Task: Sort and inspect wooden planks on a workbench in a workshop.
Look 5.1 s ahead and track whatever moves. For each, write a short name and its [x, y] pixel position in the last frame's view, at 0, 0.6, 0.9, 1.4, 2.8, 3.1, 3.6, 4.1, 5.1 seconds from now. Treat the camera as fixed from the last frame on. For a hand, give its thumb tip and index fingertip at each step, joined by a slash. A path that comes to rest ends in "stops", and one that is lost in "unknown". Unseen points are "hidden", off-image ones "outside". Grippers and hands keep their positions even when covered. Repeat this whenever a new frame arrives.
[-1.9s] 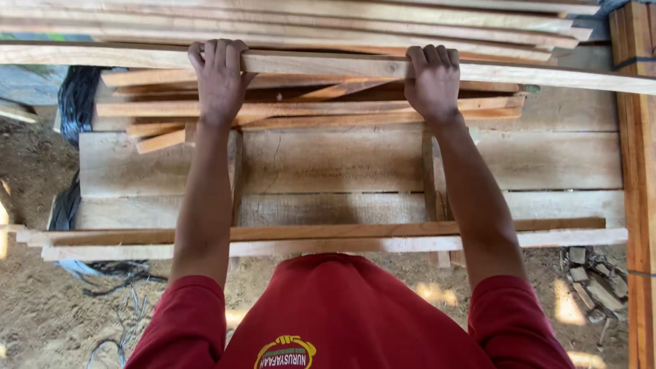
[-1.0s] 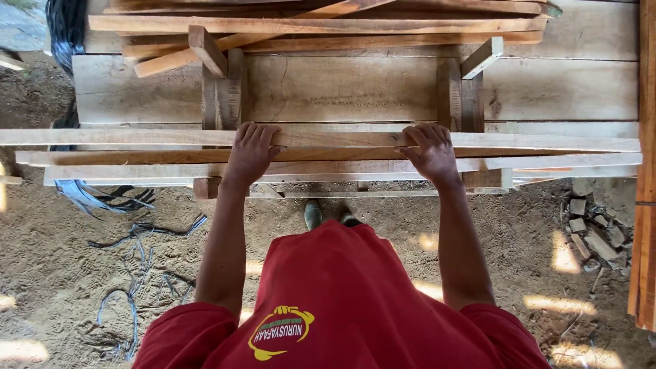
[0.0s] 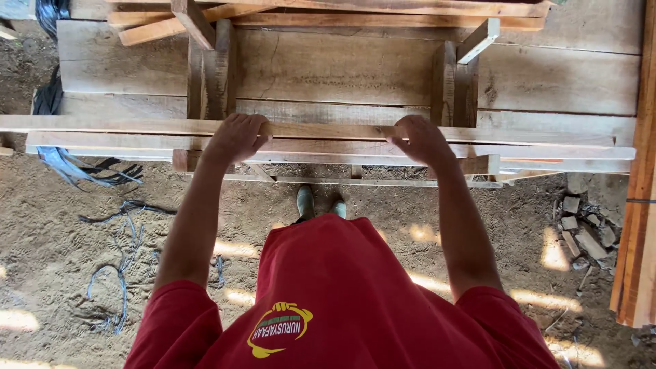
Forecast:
left hand: [265, 136]/[263, 123] [272, 132]/[263, 116] [281, 138]/[268, 119] [259, 152]/[253, 120] [231, 148]/[239, 123] [232, 145]/[239, 121] [258, 111]/[252, 119] [256, 67]/[252, 67] outside
right hand: [395, 139]/[400, 126] [391, 132]/[397, 118] [393, 131]/[399, 126] [415, 159]/[427, 127] [441, 157]/[438, 132] [440, 156]/[439, 128] [419, 116]/[432, 120] [419, 60]/[429, 65] outside

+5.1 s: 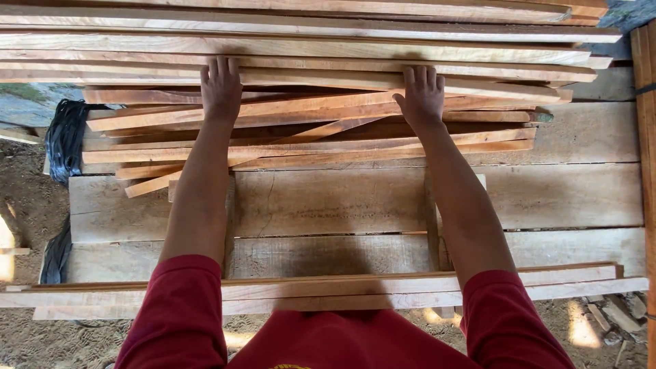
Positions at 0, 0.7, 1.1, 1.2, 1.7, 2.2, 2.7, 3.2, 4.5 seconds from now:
tan wooden plank with brown side: [302, 78] [335, 106] [312, 136] [314, 145] [316, 204] [294, 238] [294, 258] [298, 250] [295, 259]
left hand: [230, 80]/[228, 63] [239, 106]/[234, 87] [240, 135]/[218, 119] [244, 145]/[216, 128] [277, 213]/[248, 195] [286, 246]/[273, 229] [274, 263]/[259, 255] [264, 254]/[257, 247] [254, 267]/[248, 274]
right hand: [400, 93]/[410, 71] [404, 120]/[426, 105] [415, 152]/[439, 143] [418, 159]/[442, 148] [394, 213]/[411, 195] [383, 241]/[398, 223] [397, 265]/[405, 257] [392, 255]/[395, 241] [393, 247]/[399, 252]

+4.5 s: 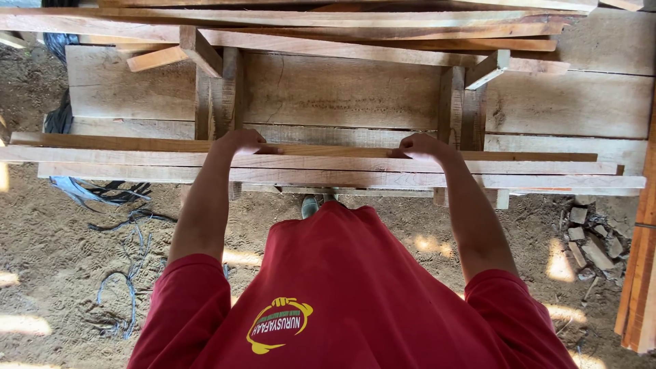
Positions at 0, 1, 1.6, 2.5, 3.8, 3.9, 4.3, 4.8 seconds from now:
tan wooden plank with brown side: [305, 150] [324, 152] stops
light wooden plank with dark grain streak: outside outside outside outside outside outside [369, 51] [360, 154]
left hand: [267, 149]/[261, 158] [283, 125]/[267, 144] [271, 11]/[264, 1] outside [251, 42]/[255, 29] [259, 55]/[266, 37] [283, 101]/[270, 79] [282, 155]/[276, 142]
right hand: [399, 148]/[404, 155] [412, 129]/[425, 141] [430, 15]/[434, 6] outside [452, 54]/[455, 40] [442, 67]/[456, 61] [429, 106]/[450, 88] [419, 159]/[424, 149]

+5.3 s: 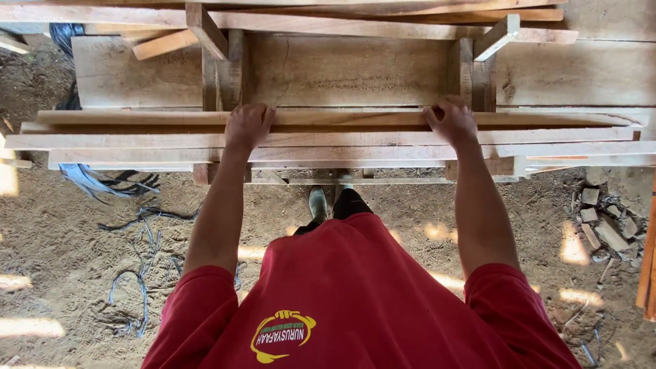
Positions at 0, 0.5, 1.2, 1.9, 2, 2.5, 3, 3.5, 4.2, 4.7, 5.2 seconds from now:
light wooden plank with dark grain streak: [338, 117] [320, 122] [321, 122] [318, 116] [326, 110] [319, 121] [320, 118] [327, 102] [321, 113] [324, 101] [325, 106]
left hand: [274, 109]/[265, 119] [264, 125]/[260, 122] [265, 120]/[261, 117] [266, 118]/[254, 117] [264, 116]/[251, 108] [259, 117]/[258, 114] [267, 116]/[265, 117] [269, 100]/[266, 97] [272, 117]/[265, 114] [256, 104]/[252, 93] [253, 108]/[244, 100]
right hand: [424, 112]/[432, 111] [409, 122]/[413, 120] [410, 122]/[416, 116] [409, 121]/[419, 112] [411, 118]/[423, 107] [414, 117]/[420, 114] [412, 121]/[412, 115] [409, 102]/[414, 96] [406, 120]/[410, 111] [416, 105]/[423, 91] [417, 108]/[430, 101]

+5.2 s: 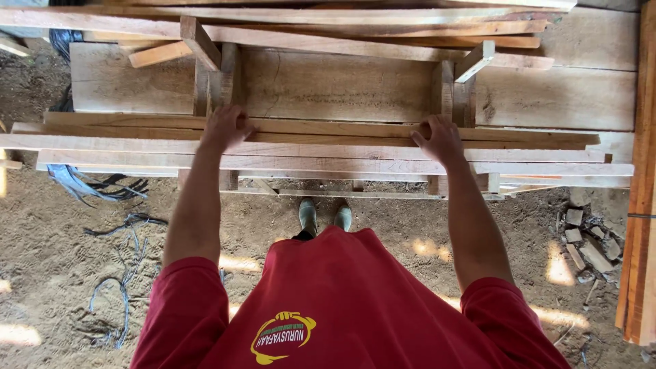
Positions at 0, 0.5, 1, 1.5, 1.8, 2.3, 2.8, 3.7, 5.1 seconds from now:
light wooden plank with dark grain streak: [323, 127] [326, 127] [340, 129] stops
long cream wooden plank: hidden hidden hidden outside outside outside outside [339, 92] [325, 133]
left hand: [252, 127]/[243, 118] [257, 118]/[250, 117] [276, 121]/[264, 126] [279, 29]/[272, 4] outside outside outside [285, 94]/[269, 78] [276, 132]/[275, 127]
right hand: [413, 134]/[425, 127] [420, 128]/[433, 126] [423, 120]/[435, 127] [432, 30]/[440, 12] outside outside outside [428, 101]/[439, 88] [422, 140]/[423, 129]

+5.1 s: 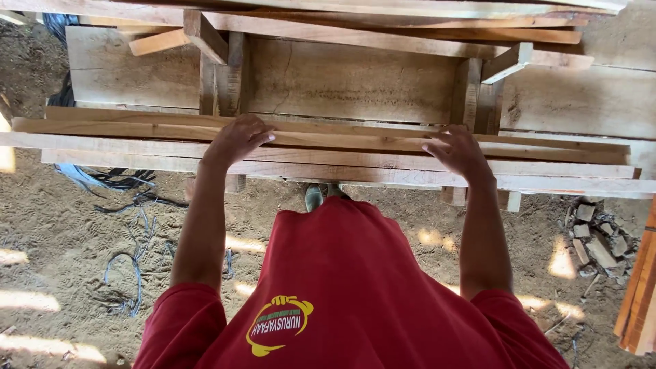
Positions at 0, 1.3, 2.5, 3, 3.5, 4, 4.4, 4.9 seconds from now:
long cream wooden plank: [323, 139] [334, 136] [335, 104] [335, 109] [331, 126] [333, 126] [332, 128] [332, 142]
left hand: [270, 137]/[270, 132] [267, 133]/[269, 132] [268, 138]/[271, 133] [275, 122]/[270, 124] [267, 118]/[261, 116] [262, 116]/[254, 117] [265, 118]/[254, 116] [263, 135]/[260, 132]
right hand: [425, 151]/[427, 139] [430, 146]/[434, 145] [427, 147]/[429, 144] [417, 129]/[423, 127] [426, 123]/[437, 129] [429, 126]/[443, 130] [429, 130]/[437, 129] [429, 145]/[439, 139]

